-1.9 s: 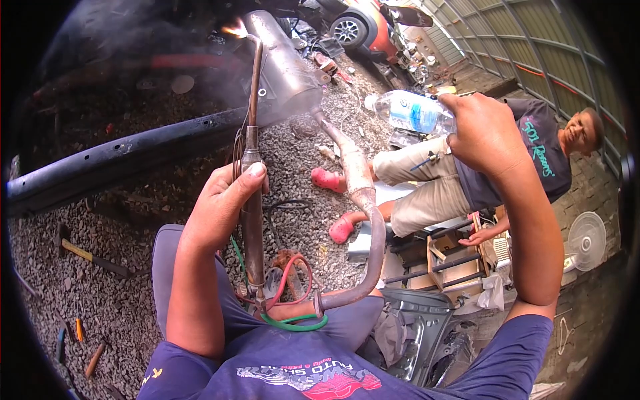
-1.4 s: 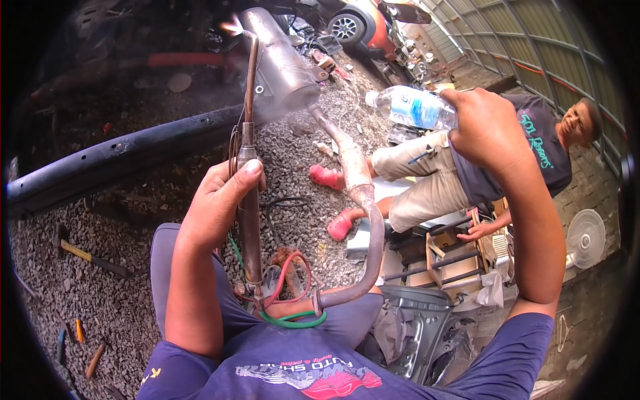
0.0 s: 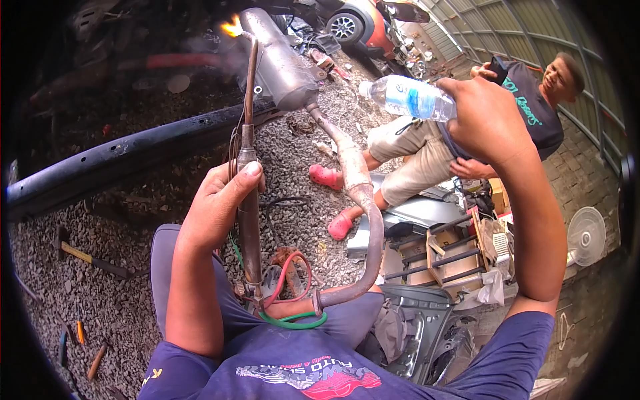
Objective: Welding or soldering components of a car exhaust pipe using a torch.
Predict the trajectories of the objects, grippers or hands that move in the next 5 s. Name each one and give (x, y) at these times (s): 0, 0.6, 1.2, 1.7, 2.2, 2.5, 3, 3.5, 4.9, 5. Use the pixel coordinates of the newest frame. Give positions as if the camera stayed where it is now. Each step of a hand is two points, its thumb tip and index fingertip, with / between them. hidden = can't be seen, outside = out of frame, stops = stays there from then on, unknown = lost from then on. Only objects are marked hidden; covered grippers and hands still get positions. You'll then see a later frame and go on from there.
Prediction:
clear plastic water bottle: (410, 98) (415, 94) (410, 92) (401, 97) (408, 93) (405, 94) (399, 98) (402, 98) (398, 105) (396, 106)
left hand: (256, 169)/(263, 173) (254, 168)/(262, 172) (252, 166)/(261, 172) (253, 168)/(261, 171) (253, 168)/(261, 172) (254, 167)/(262, 172) (252, 166)/(260, 172) (241, 166)/(247, 183) (257, 171)/(262, 190) (257, 170)/(262, 190)
right hand: (462, 114)/(450, 93) (465, 109)/(451, 89) (463, 106)/(450, 86) (455, 111)/(443, 90) (461, 109)/(449, 86) (459, 111)/(446, 88) (454, 111)/(442, 92) (440, 120)/(436, 107) (448, 124)/(441, 110) (447, 124)/(439, 110)

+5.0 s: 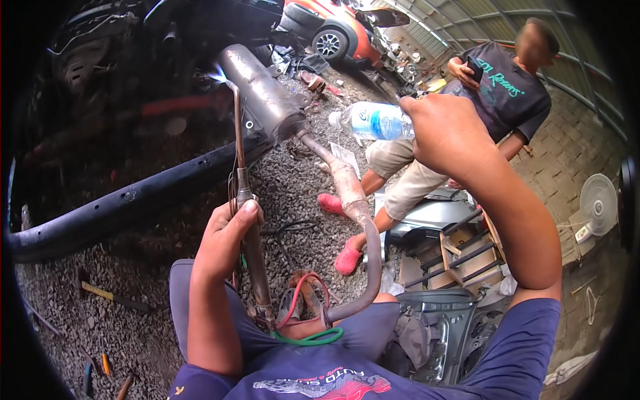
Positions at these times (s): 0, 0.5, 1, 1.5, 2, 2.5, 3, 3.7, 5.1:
clear plastic water bottle: (373, 121) (376, 119) (386, 115) (374, 122) (384, 122) (391, 129) (392, 126) (394, 125) (397, 132)
right hand: (425, 129)/(416, 116) (427, 129)/(419, 115) (434, 125)/(429, 114) (424, 132)/(418, 118) (417, 136)/(416, 127) (414, 149)/(415, 138) (414, 145)/(412, 137) (432, 141)/(425, 128) (443, 141)/(437, 123)

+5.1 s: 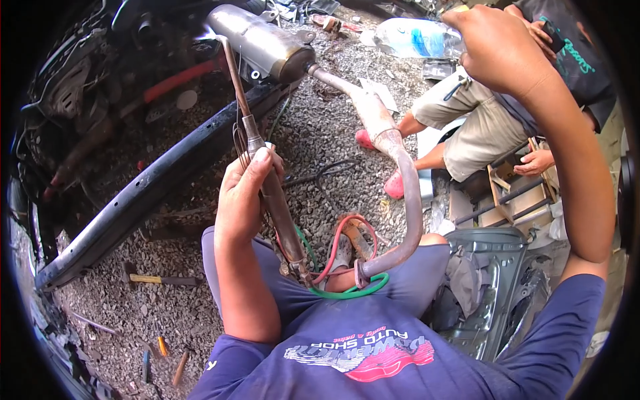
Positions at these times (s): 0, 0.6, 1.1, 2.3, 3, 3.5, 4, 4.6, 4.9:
gas welding torch: (258, 155) (259, 152) (249, 141) (310, 160) (340, 163) (407, 171) (430, 107) (425, 114) (418, 112)
clear plastic water bottle: (415, 39) (413, 126) hidden (396, 161) stops
thin bent filler wire: (239, 138) (237, 130) (230, 120) (289, 139) (285, 134) (270, 144) (260, 85) (268, 75) (262, 84)
left hand: (264, 152)/(280, 171) (252, 143)/(268, 153) (251, 134)/(262, 150) (308, 151)/(314, 165) (307, 140)/(315, 148) (293, 168)/(285, 154) (277, 100)/(265, 114) (283, 88)/(269, 97) (279, 103)/(271, 109)
right hand: (477, 50)/(465, 31) (411, 158)/(421, 141) (357, 160)/(359, 137) (329, 210)/(326, 190) (355, 196)/(348, 181) (412, 199)/(415, 177) (441, 140)/(440, 115) (437, 154)/(438, 125) (430, 152)/(430, 125)

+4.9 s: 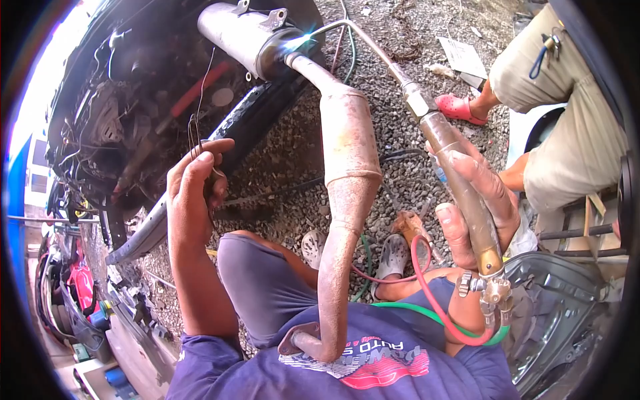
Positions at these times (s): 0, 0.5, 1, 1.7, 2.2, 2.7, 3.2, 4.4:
gas welding torch: (433, 125) (431, 98) (417, 104) (408, 105) (404, 105) (406, 105) (408, 104) (356, 157)
thin bent filler wire: (194, 132) (198, 141) (204, 138) (209, 138) (217, 134) (221, 131) (222, 132) (268, 112)
left hand: (207, 153)/(226, 144) (202, 153)/(222, 150) (209, 156)/(228, 151) (215, 153)/(231, 153) (222, 151)/(239, 151) (226, 150)/(242, 150) (227, 149)/(243, 147) (292, 121)/(349, 110)
right hand: (446, 212)/(454, 158) (448, 195)/(450, 127) (439, 188)/(440, 115) (428, 187)/(431, 114) (428, 190)/(435, 119) (426, 190)/(430, 115) (429, 190)/(433, 116) (414, 350)/(449, 239)

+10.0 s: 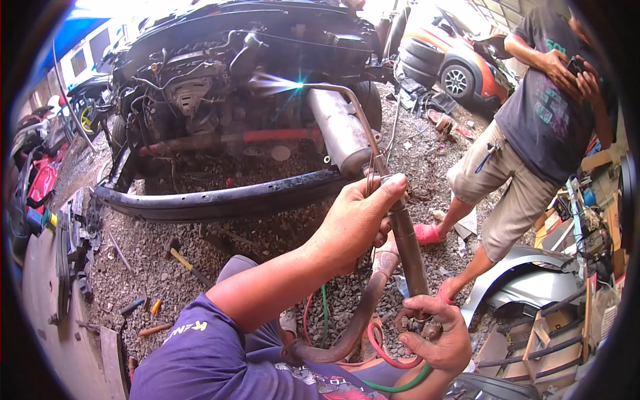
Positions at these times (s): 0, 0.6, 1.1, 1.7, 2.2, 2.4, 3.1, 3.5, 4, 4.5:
gas welding torch: (398, 213) (397, 211) (397, 208) (398, 208) (425, 230) (431, 243) (483, 241) (472, 239) (472, 239) (455, 232)
thin bent filler wire: (371, 180) (369, 179) (368, 177) (370, 177) (404, 196) (411, 205) (367, 252) (352, 251) (340, 238) (301, 245)
exhaust pipe with muffler: (386, 252) (386, 252) (386, 252) (386, 252) (386, 252) (386, 252) (391, 233) (386, 237) (376, 224) (343, 227)
left hand: (399, 177)/(402, 198) (398, 174)/(401, 196) (397, 170)/(400, 193) (399, 171)/(402, 194) (431, 195)/(431, 218) (439, 211)/(434, 229) (381, 308)/(360, 271) (368, 309)/(354, 274) (347, 290)/(344, 267) (302, 293)/(311, 269)
right hand: (401, 341)/(406, 302) (400, 340)/(405, 301) (399, 338)/(405, 299) (398, 349)/(409, 296) (395, 281)/(441, 235) (425, 299)/(453, 254) (479, 281)/(497, 253) (466, 278)/(484, 249) (467, 277)/(484, 248) (454, 271)/(468, 242)

